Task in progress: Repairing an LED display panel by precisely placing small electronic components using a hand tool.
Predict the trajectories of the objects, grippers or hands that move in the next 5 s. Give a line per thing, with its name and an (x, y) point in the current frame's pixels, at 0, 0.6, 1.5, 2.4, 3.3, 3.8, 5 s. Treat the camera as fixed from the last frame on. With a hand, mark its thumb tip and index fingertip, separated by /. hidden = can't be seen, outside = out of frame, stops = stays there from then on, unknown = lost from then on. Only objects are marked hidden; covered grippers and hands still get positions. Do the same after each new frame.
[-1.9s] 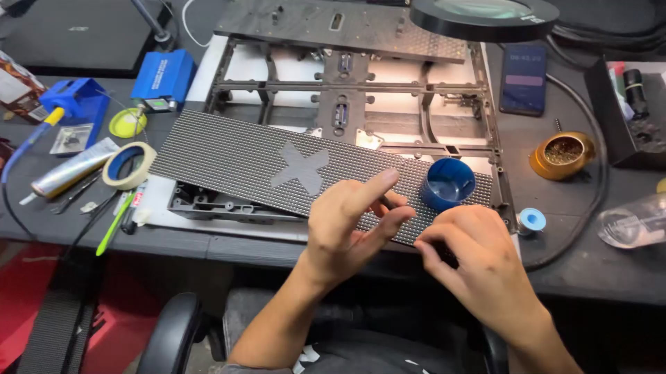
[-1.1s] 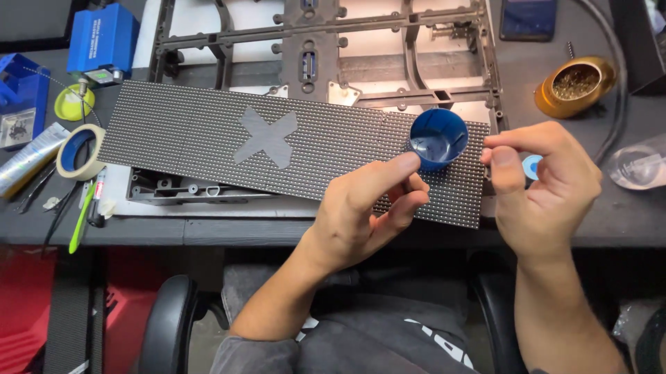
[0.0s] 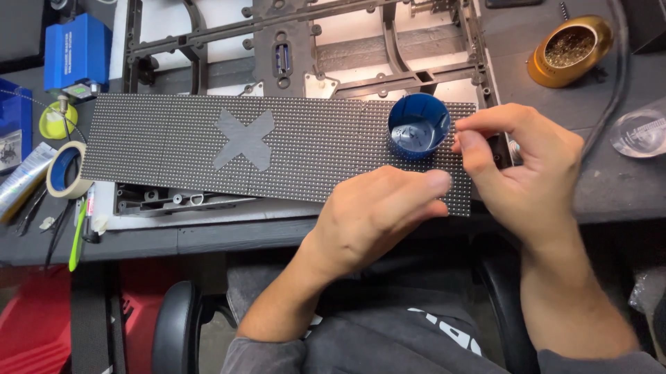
left hand: (440, 206)/(434, 183) (464, 207)/(512, 196) (463, 207)/(497, 183) (442, 206)/(475, 181) (426, 207)/(458, 188) (432, 204)/(447, 167) (343, 159)/(288, 122)
right hand: (468, 125)/(464, 125) (437, 210)/(435, 198) (430, 211)/(444, 186) (428, 210)/(439, 188) (422, 213)/(440, 194) (430, 215)/(443, 202) (423, 130)/(425, 124)

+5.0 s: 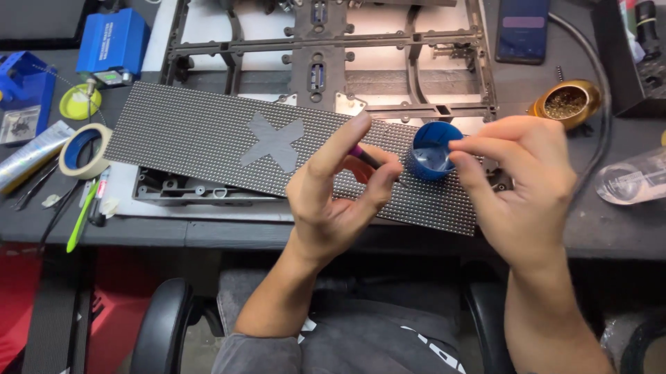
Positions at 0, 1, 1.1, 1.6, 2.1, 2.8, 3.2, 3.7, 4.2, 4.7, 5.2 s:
blue plastic cup: (433, 151) (433, 151) (433, 151) (451, 141) (463, 136) (455, 138) (453, 140) (450, 144) (440, 160) (434, 169) (432, 172)
precision screwdriver with magenta cap: (368, 159) (419, 169) (403, 157) (354, 134) (364, 133) hidden hidden hidden hidden hidden hidden
left hand: (393, 163)/(359, 124) (430, 183)/(416, 142) (413, 164)/(393, 122) (363, 140)/(346, 96) (378, 148)/(370, 103) (401, 167)/(422, 139) (393, 168)/(419, 136) (402, 169)/(415, 128) (402, 175)/(411, 138) (404, 178)/(404, 131) (395, 166)/(393, 126)
right hand: (458, 149)/(458, 144) (491, 143)/(490, 137) (491, 142)/(494, 133) (459, 162)/(464, 145) (470, 157)/(495, 117) (450, 165)/(484, 116) (449, 170)/(484, 116) (446, 173)/(482, 119) (441, 188)/(462, 136) (441, 197)/(457, 145) (436, 199)/(452, 147)

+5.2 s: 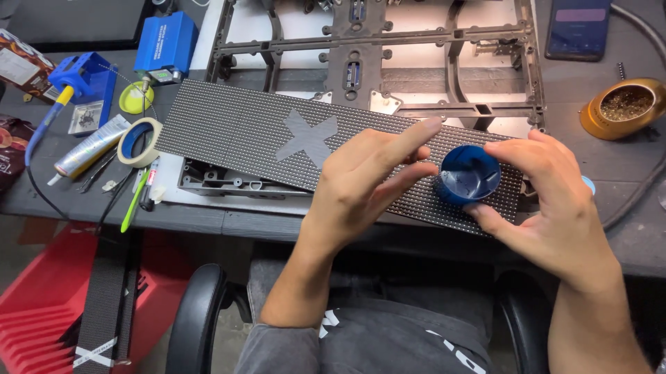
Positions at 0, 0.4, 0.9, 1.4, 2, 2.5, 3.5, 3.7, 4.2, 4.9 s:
blue plastic cup: (468, 175) (469, 175) (471, 172) (468, 180) (490, 160) (490, 157) (643, 135) (609, 138) (613, 129) (598, 125)
precision screwdriver with magenta cap: hidden (402, 156) (412, 169) (449, 179) (358, 134) (399, 124) (435, 137) (431, 133) (419, 128) (429, 132)
left hand: (431, 167)/(431, 127) (407, 162)/(420, 132) (418, 180)/(396, 181) (452, 188)/(455, 178) (389, 134)/(401, 128) (406, 138)/(397, 88) (438, 150)/(436, 98) (438, 146)/(432, 94) (429, 142)/(422, 91) (432, 143)/(426, 95)
right hand: (472, 203)/(492, 150) (473, 202)/(495, 152) (477, 200)/(499, 149) (472, 208)/(489, 158) (497, 193)/(527, 136) (496, 188)/(528, 134) (627, 157)/outside (600, 163)/(661, 122) (598, 149)/(650, 102) (619, 146)/outside

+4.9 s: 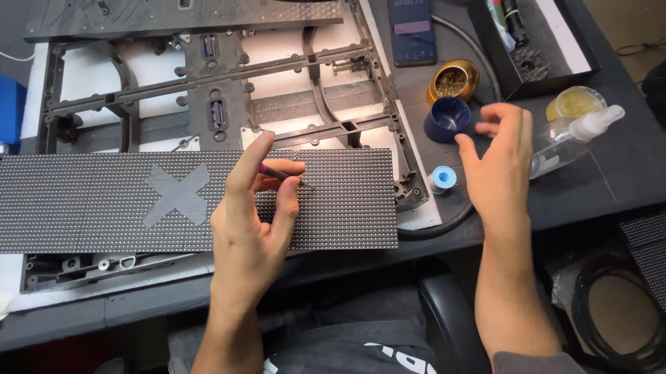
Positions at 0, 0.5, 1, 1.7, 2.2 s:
precision screwdriver with magenta cap: (281, 175) (277, 176) (274, 177) (254, 179) (279, 180)
left hand: (292, 182)/(263, 141) (288, 182)/(263, 142) (288, 184)/(263, 144) (273, 189)/(244, 149) (294, 192)/(276, 154)
right hand: (461, 139)/(484, 114) (442, 150)/(448, 148) (458, 145)/(466, 154) (431, 160)/(435, 149) (355, 267)/(340, 202)

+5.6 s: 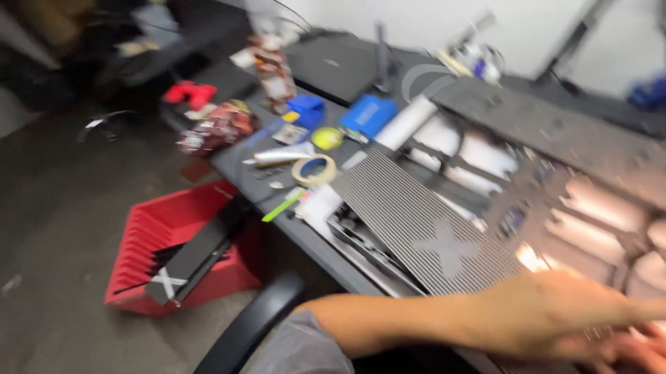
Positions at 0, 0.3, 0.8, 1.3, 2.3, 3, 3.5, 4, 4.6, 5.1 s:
precision screwdriver with magenta cap: hidden hidden hidden hidden (653, 322) outside outside (661, 292) outside outside
left hand: (616, 348)/(658, 320) (637, 354)/outside (655, 357)/outside (648, 351)/outside (661, 351)/outside outside outside (665, 316)/outside outside outside
right hand: (586, 361)/(623, 338) (596, 365)/(599, 352) (610, 366)/(617, 362) (611, 363)/(612, 358) (605, 361)/(612, 355) outside outside outside outside outside/(633, 334)

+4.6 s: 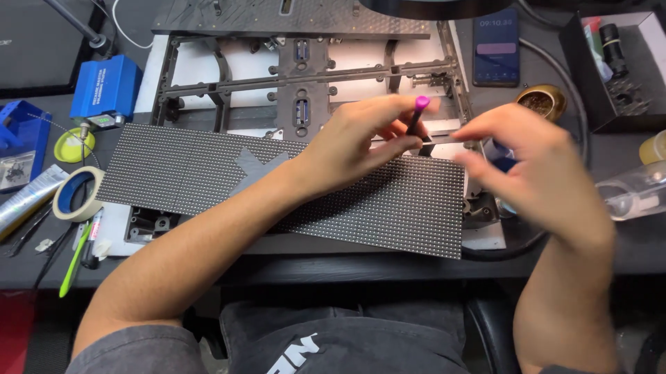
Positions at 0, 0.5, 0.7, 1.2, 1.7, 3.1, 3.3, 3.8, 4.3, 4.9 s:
precision screwdriver with magenta cap: (415, 121) (414, 126) (432, 124) (422, 120) (424, 121) (417, 121) (416, 122) (403, 104) (397, 100) (416, 103)
left hand: (419, 146)/(430, 100) (428, 139)/(451, 99) (423, 134)/(464, 110) (429, 132)/(458, 86) (425, 133)/(454, 94) (428, 138)/(452, 93) (429, 143)/(450, 93) (414, 111)/(428, 65) (408, 103)/(419, 57) (426, 115)/(441, 67)
right hand: (459, 157)/(456, 139) (409, 190)/(404, 149) (409, 192)/(408, 156) (409, 192)/(409, 158) (410, 193)/(405, 141) (407, 171)/(403, 157) (403, 168)/(409, 159) (408, 160)/(415, 161) (401, 161)/(411, 158) (517, 133)/(524, 136)

